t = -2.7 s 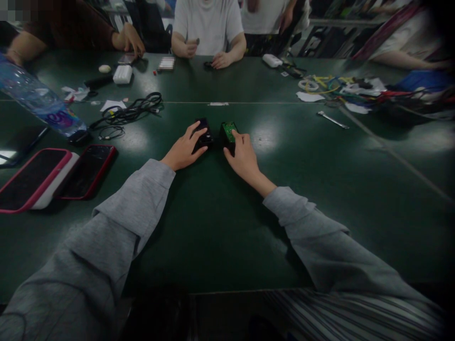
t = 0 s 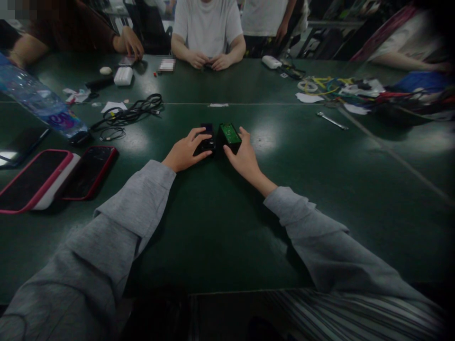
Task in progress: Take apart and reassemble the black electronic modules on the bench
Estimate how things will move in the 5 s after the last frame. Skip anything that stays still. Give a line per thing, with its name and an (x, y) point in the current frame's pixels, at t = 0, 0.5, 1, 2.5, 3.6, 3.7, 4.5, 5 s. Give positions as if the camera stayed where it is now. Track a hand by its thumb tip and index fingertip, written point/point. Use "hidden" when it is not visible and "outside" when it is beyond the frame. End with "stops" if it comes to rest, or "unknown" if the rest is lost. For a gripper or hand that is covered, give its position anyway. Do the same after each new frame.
black module casing: (227, 139) (228, 139) (240, 137) (235, 135) (231, 133) (231, 133) (240, 132) (240, 131)
green circuit board with display: (230, 134) (230, 133) (240, 131) (228, 137) hidden hidden hidden hidden
right hand: (226, 148)/(239, 124) (226, 148)/(236, 129) (239, 147)/(248, 129) (234, 147)/(241, 129) (233, 150)/(231, 130) (234, 150)/(231, 130) (240, 146)/(241, 128) (239, 146)/(241, 129)

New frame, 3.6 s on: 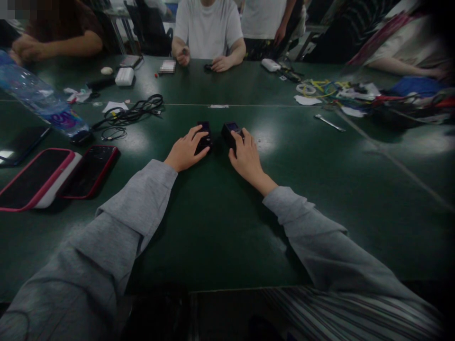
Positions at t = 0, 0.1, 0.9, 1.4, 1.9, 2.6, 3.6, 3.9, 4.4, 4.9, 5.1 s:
black module casing: (231, 134) (231, 134) (240, 133) (239, 132) (239, 133) (258, 124) (259, 132) stops
left hand: (208, 149)/(208, 134) (208, 149)/(208, 134) (207, 149)/(207, 134) (207, 150)/(207, 134) (207, 150)/(207, 134) (208, 149)/(207, 134) (207, 149)/(208, 133) (207, 149)/(208, 134) (209, 150)/(207, 131) (200, 136)/(198, 123) (196, 131)/(194, 125)
right hand: (233, 150)/(231, 131) (234, 150)/(231, 131) (240, 147)/(241, 129) (239, 147)/(241, 130) (239, 147)/(241, 129) (255, 134)/(264, 118) (265, 131)/(266, 121) (244, 136)/(245, 119) (213, 155)/(210, 135) (210, 159)/(206, 143) (210, 160)/(204, 148)

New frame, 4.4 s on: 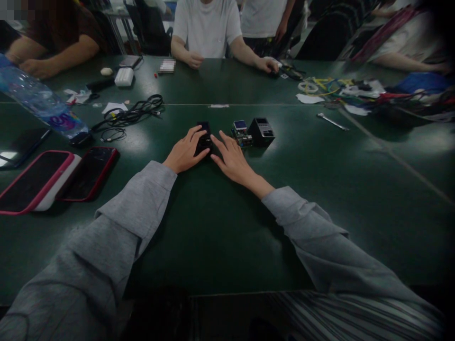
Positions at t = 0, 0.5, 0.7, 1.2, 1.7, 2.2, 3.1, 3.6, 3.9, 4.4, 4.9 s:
black module casing: (204, 137) (203, 138) (201, 141) (200, 143) (199, 144) (199, 142) (199, 143) (199, 143) (201, 142) (203, 140) (213, 128)
left hand: (208, 150)/(207, 132) (200, 137)/(198, 123) (195, 132)/(194, 125) (196, 134)/(194, 129) (196, 135)/(193, 131) (197, 134)/(192, 128) (197, 133)/(191, 127) (197, 132)/(192, 127) (190, 125)/(192, 129) (186, 123)/(196, 127) (186, 122)/(196, 129)
right hand: (213, 156)/(210, 136) (210, 160)/(205, 144) (210, 161)/(204, 149) (213, 159)/(205, 153) (214, 159)/(206, 154) (212, 159)/(208, 155) (198, 161)/(199, 135) (199, 160)/(200, 134) (200, 158)/(201, 133) (204, 155)/(205, 130) (212, 143)/(219, 121)

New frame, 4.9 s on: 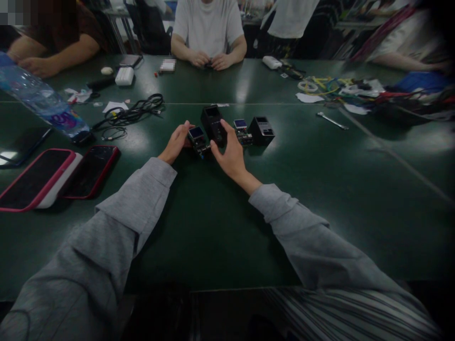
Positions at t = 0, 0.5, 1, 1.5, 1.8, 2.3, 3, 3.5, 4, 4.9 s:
black module casing: (214, 126) (216, 133) stops
left hand: (187, 120)/(196, 128) (189, 122)/(197, 129) (193, 125)/(195, 131) (194, 126)/(195, 130) (194, 127)/(194, 129) (194, 128)/(193, 128) (192, 129)/(192, 129) (190, 128)/(192, 128) (191, 128)/(191, 130) (184, 127)/(185, 128)
right hand: (212, 142)/(220, 119) (213, 142)/(220, 125) (213, 145)/(218, 130) (215, 139)/(214, 129) (210, 145)/(205, 138) (206, 150)/(199, 146) (205, 152)/(198, 148) (203, 154)/(196, 149) stops

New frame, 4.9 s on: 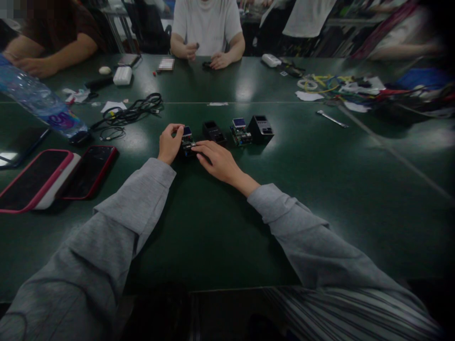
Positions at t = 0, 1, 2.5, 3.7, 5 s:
right hand: (199, 156)/(192, 150) (199, 156)/(192, 151) (199, 155)/(193, 151) (204, 152)/(197, 150) (275, 129)/(273, 128)

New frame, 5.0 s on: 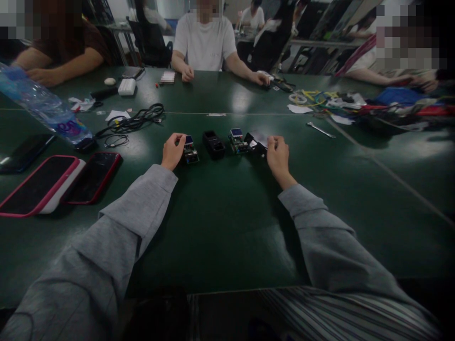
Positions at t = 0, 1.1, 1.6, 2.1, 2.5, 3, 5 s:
black module casing: (257, 144) (373, 207) (399, 213) stops
right hand: (270, 139)/(268, 138) (352, 213)/(359, 190) unknown

